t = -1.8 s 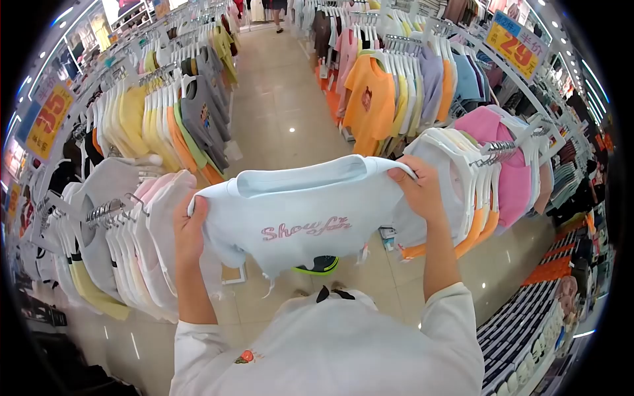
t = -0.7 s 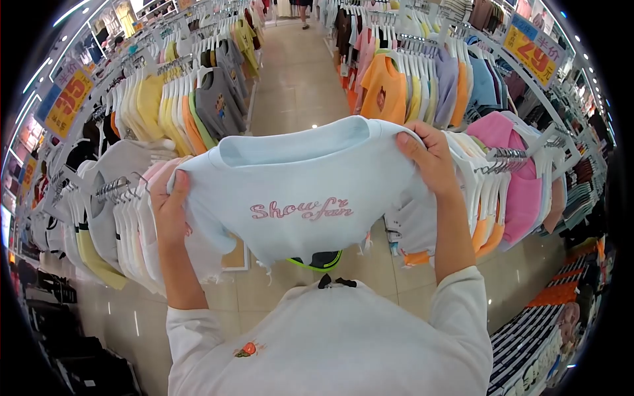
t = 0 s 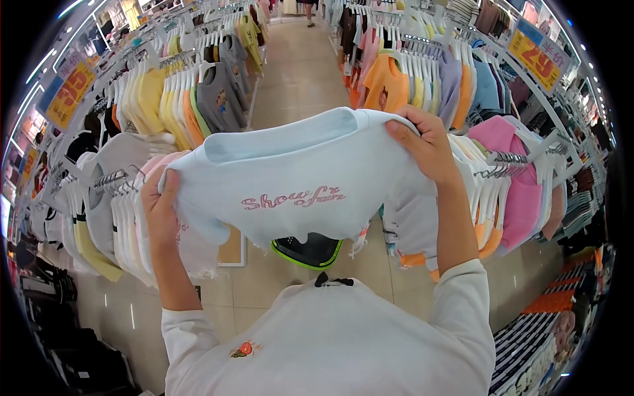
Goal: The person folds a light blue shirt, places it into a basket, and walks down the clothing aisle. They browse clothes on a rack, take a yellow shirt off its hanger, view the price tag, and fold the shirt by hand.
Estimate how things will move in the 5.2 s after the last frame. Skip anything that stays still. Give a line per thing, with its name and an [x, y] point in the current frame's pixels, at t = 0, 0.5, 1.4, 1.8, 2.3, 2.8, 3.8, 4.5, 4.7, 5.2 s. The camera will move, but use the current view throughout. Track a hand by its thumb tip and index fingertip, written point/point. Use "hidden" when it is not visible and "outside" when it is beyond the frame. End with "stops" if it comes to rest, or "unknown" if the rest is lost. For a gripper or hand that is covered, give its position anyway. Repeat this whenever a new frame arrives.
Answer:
light blue shirt with pink lettering: [295, 185] [292, 189] [288, 194] [286, 197] [289, 183] [278, 173] [275, 174] [293, 200] [295, 197] [306, 194]
left hand: [173, 170]/[182, 158] [173, 178]/[180, 162] [197, 185]/[200, 186] [195, 179]/[199, 183] [215, 177]/[216, 176] [210, 174]/[209, 169] [192, 195]/[172, 176] [206, 218]/[181, 191] [219, 187]/[203, 161] [221, 213]/[214, 193]
right hand: [389, 126]/[390, 130] [384, 124]/[384, 126] [366, 141]/[377, 141] [367, 165]/[379, 155] [366, 152]/[350, 148] [346, 168]/[338, 142] [372, 162]/[369, 132] [397, 180]/[396, 161] [379, 158]/[378, 155] [387, 175]/[374, 157]

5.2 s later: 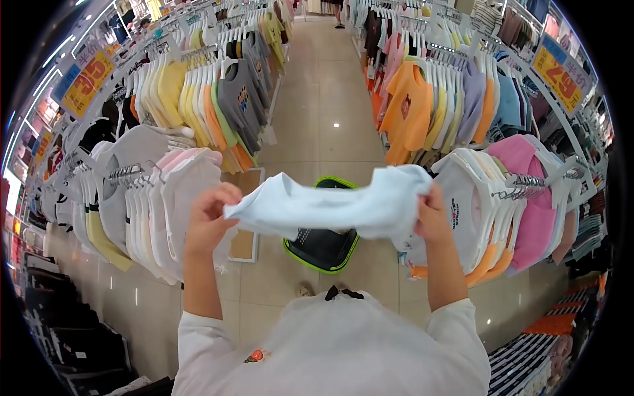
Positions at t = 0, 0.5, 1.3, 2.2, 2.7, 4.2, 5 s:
light blue shirt with pink lettering: [327, 208] [320, 220] [327, 194] [332, 236] [325, 216] [315, 238] [314, 227]
left hand: [239, 219]/[233, 198] [249, 193]/[242, 185] [293, 185]/[284, 181] [285, 205]/[275, 209] [295, 201]/[294, 202] [277, 212]/[275, 211] [326, 242]/[329, 230]
right hand: [409, 195]/[398, 175] [374, 217]/[372, 193] [359, 171]/[363, 169] [374, 198]/[362, 206] [358, 200]/[360, 198] [347, 225]/[344, 227] [327, 234]/[313, 234]

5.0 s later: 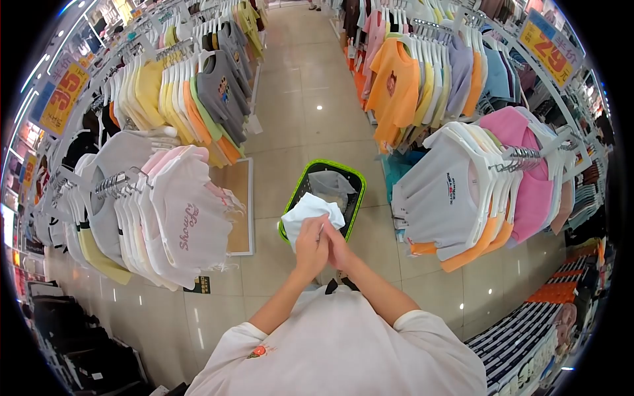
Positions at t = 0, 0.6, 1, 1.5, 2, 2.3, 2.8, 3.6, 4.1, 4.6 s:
light blue shirt with pink lettering: [311, 215] [318, 236] [326, 228] [275, 219] [227, 239] [218, 242] [271, 332] [334, 370] [334, 317] [360, 295]
left hand: [325, 229]/[327, 217] [288, 207]/[279, 195] [301, 207]/[303, 204] [248, 196]/[249, 193] [174, 192]/[176, 191] [170, 181]/[171, 181] [270, 276]/[270, 268] [319, 368]/[337, 358] [334, 329]/[328, 315] [359, 295]/[354, 286]
right hand: [325, 221]/[311, 222] [330, 220]/[320, 211] [346, 206]/[336, 195] [283, 240]/[283, 211] [271, 274]/[259, 252] [269, 302]/[259, 280] [287, 360]/[281, 350] [348, 377]/[337, 366] [376, 298]/[371, 287] [372, 284]/[364, 282]

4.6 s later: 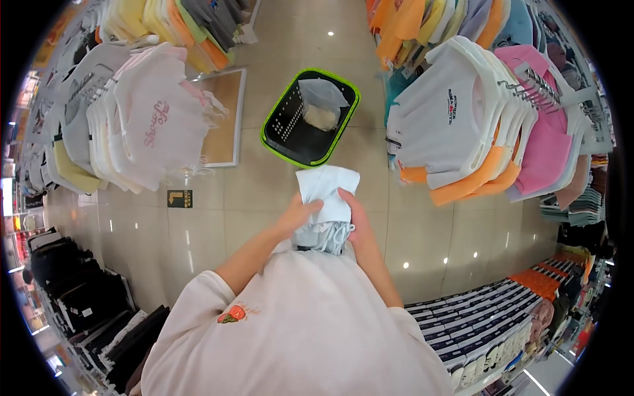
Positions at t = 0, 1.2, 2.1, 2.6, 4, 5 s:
light blue shirt with pink lettering: [326, 203] [355, 79] [365, 74] [360, 67] [368, 82] [331, 105]
left hand: [323, 202]/[321, 192] [343, 85]/[334, 83] [369, 73]/[362, 63] [360, 47]/[355, 38] [385, 92]/[402, 84] [318, 108]/[312, 102]
right hand: [341, 192]/[333, 189] [378, 65]/[359, 72] [398, 70]/[372, 75] [376, 118]/[361, 103] [394, 77]/[372, 79] [349, 103]/[344, 101]

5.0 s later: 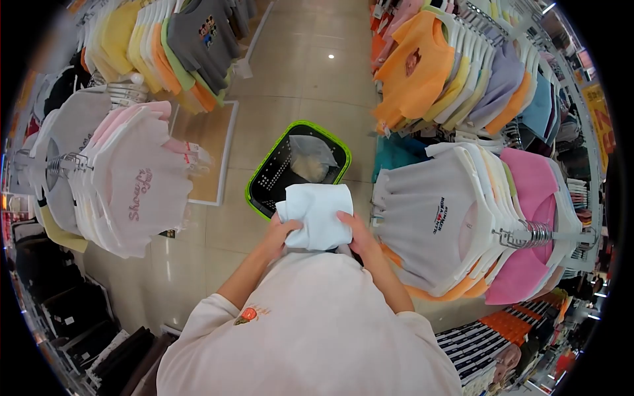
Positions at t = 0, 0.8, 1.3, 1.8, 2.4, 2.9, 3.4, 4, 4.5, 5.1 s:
light blue shirt with pink lettering: [317, 216] [343, 149] [312, 151] [319, 147] [314, 159] [312, 173] [309, 168] [311, 160] stops
left hand: [304, 226]/[299, 205] [286, 206]/[283, 205] [312, 148]/[302, 163] [307, 150]/[298, 159] [314, 164]/[316, 168] [313, 167]/[316, 170] [314, 169]/[315, 172] [295, 195]/[296, 198] [260, 234]/[259, 237] [256, 249]/[257, 252]
right hand: [336, 218]/[331, 206] [340, 155]/[351, 144] [317, 153]/[319, 145] [322, 150]/[324, 142] [309, 162]/[312, 160] [314, 174]/[313, 176] [307, 169]/[311, 168] [322, 163]/[326, 157] [335, 209]/[338, 210] [335, 179]/[345, 171]

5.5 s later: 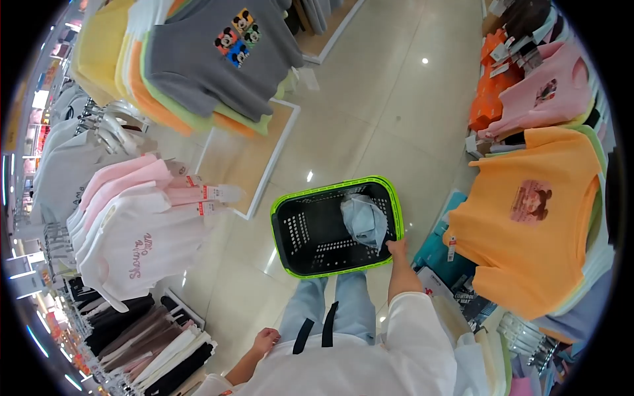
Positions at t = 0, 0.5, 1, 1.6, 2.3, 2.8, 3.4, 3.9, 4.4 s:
black shopping basket with green rim: [337, 228] [337, 211] [343, 200] [372, 156] [394, 122] [401, 121] [410, 118] stops
left hand: [275, 333]/[277, 333] [293, 327]/[294, 327] [287, 310]/[289, 309] [250, 277]/[252, 278] [253, 261]/[255, 263] [297, 264]/[297, 266] [306, 213]/[305, 217] [312, 165]/[313, 170] [295, 170]/[295, 170]
right hand: [390, 243]/[405, 237] [396, 201]/[403, 194] [359, 236]/[381, 238] [386, 194]/[393, 189] [384, 164]/[382, 169] [405, 168]/[404, 178] [410, 217]/[412, 215] [413, 233]/[412, 234] [581, 276]/[594, 284]

